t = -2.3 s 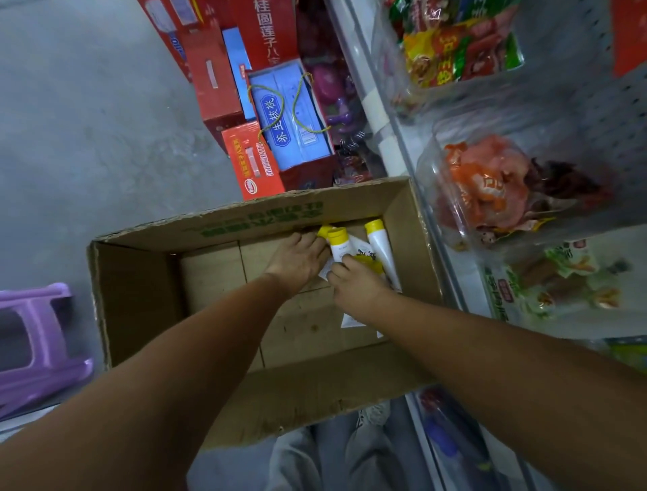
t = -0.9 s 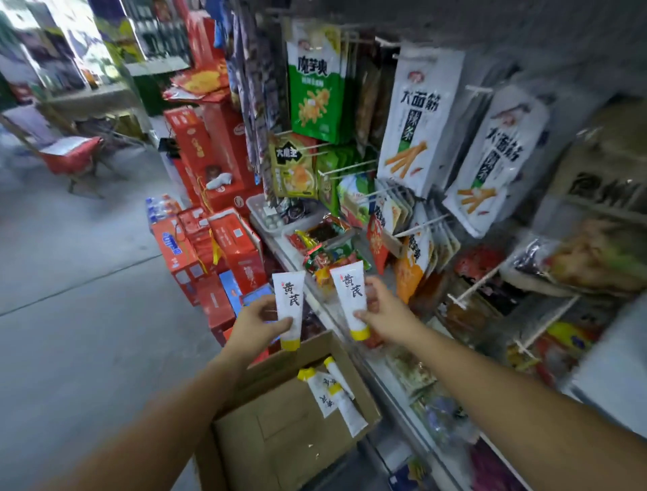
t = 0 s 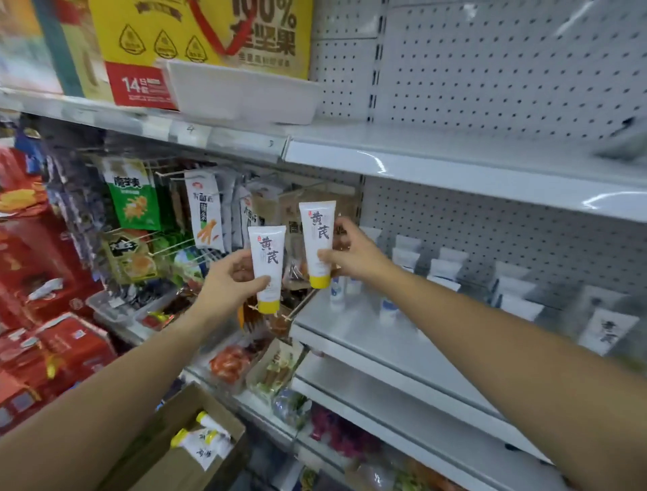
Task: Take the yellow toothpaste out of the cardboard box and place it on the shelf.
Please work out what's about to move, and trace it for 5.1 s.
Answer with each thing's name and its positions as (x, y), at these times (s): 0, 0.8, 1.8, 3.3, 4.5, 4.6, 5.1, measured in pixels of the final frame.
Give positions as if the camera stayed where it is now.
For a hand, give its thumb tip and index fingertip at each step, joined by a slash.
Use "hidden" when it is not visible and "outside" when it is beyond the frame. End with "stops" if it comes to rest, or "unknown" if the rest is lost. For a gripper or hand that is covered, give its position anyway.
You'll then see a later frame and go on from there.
white tube with yellow cap: (268, 267) (544, 307) (626, 372) stops
white tube with yellow cap: (318, 242) (634, 295) outside outside outside outside outside
left hand: (269, 280)/(268, 257) (531, 322)/(539, 293) (617, 383)/(609, 355) (630, 397)/(617, 378) outside outside outside
right hand: (320, 254)/(325, 228) (631, 309)/(643, 277) outside outside outside outside outside

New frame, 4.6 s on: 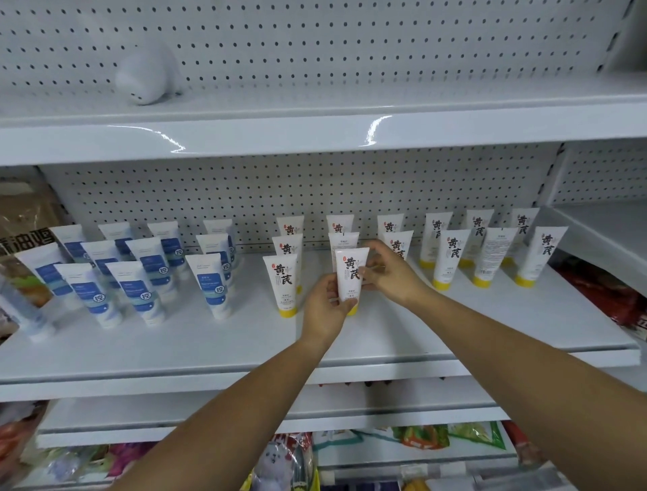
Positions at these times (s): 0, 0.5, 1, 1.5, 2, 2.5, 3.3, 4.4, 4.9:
left hand: (353, 301)/(342, 281) (350, 305)/(338, 286) (349, 307)/(338, 286) (342, 316)/(324, 302) (196, 394)/(179, 385) outside outside outside outside
right hand: (359, 270)/(356, 252) (355, 270)/(352, 253) (356, 272)/(352, 254) (371, 275)/(376, 269) (248, 367)/(251, 348) (2, 478)/(10, 429) outside outside outside

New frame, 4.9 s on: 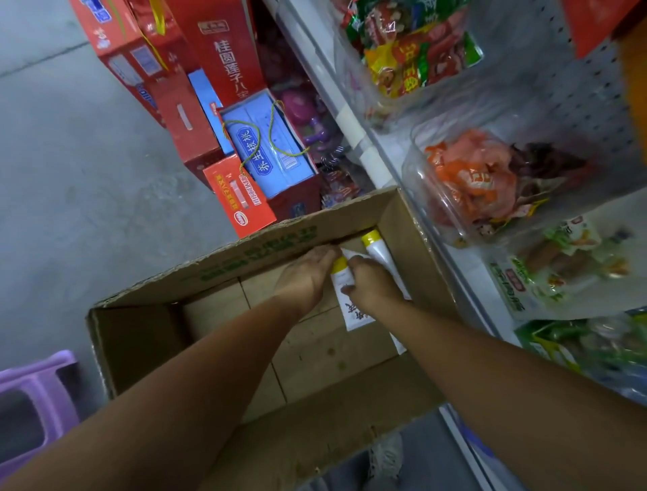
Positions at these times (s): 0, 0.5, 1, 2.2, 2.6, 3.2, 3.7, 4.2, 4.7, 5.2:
white tube with yellow cap: (352, 254) (357, 255) (320, 294) (461, 204) hidden hidden hidden hidden hidden hidden
left hand: (319, 275)/(334, 246) (329, 284)/(326, 259) (314, 329)/(302, 296) unknown
right hand: (342, 285)/(348, 269) (346, 288)/(353, 273) (353, 291)/(354, 254) unknown

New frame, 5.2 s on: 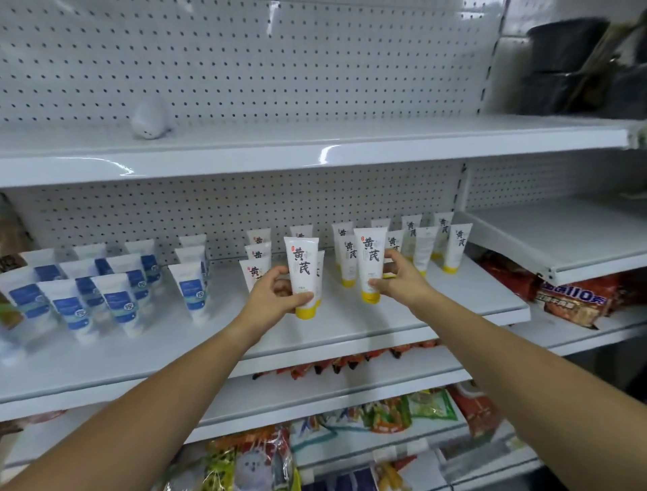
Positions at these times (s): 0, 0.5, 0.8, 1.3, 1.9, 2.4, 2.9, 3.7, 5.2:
white tube with yellow cap: (303, 275) (308, 282) (316, 285) (321, 286) (325, 289) (328, 289) (349, 283) (415, 266) (404, 268)
white tube with yellow cap: (371, 262) (362, 266) (359, 269) (357, 273) stops
left hand: (309, 296)/(298, 277) (316, 301)/(303, 284) (326, 303)/(311, 285) (331, 303)/(318, 285) (337, 304)/(323, 286) (338, 305)/(325, 287) (359, 301)/(346, 281) (422, 282)/(404, 269) (411, 282)/(396, 271)
right hand: (369, 283)/(374, 258) (363, 284)/(366, 261) (359, 286)/(361, 264) (357, 289)/(358, 268) (357, 288)/(358, 268) (358, 290)/(359, 271) (392, 272)/(383, 256) (428, 256)/(421, 240) (414, 258)/(411, 243)

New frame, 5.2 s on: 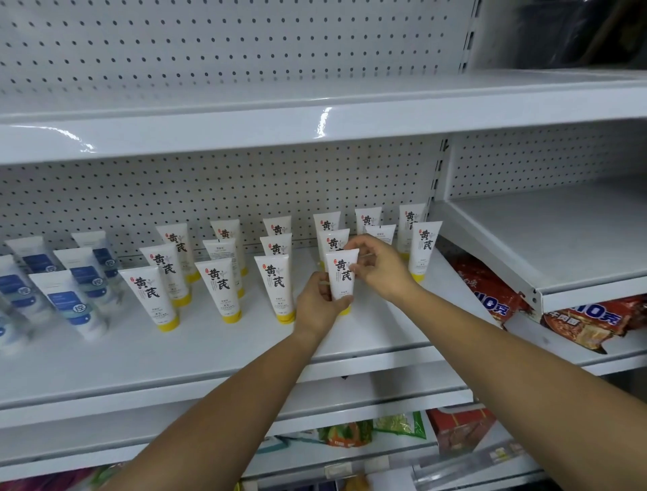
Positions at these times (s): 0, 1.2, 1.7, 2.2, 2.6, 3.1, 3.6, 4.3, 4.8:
left hand: (351, 298)/(334, 282) (297, 277)/(278, 260) (21, 393)/outside outside outside outside outside unknown
right hand: (354, 268)/(347, 251) (354, 268)/(355, 246) (144, 328)/(151, 284) outside outside outside outside unknown

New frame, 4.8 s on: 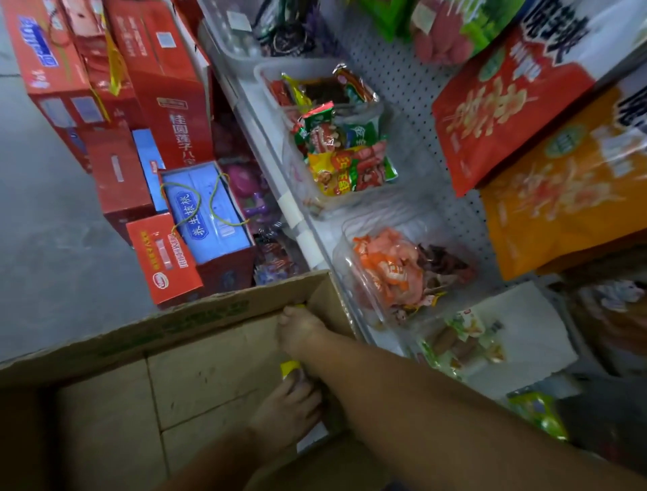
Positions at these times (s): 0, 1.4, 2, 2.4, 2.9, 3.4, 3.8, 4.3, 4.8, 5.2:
white tube with yellow cap: (304, 407) (216, 467) (189, 453) hidden hidden hidden hidden hidden hidden hidden
white tube with yellow cap: (297, 314) (264, 352) (410, 276) hidden hidden hidden hidden hidden hidden hidden
left hand: (292, 430)/(300, 420) (196, 455)/(211, 446) outside/(205, 411) (226, 464)/(235, 306) unknown
right hand: (289, 341)/(286, 330) (259, 354)/(259, 324) (407, 293)/(415, 225) unknown

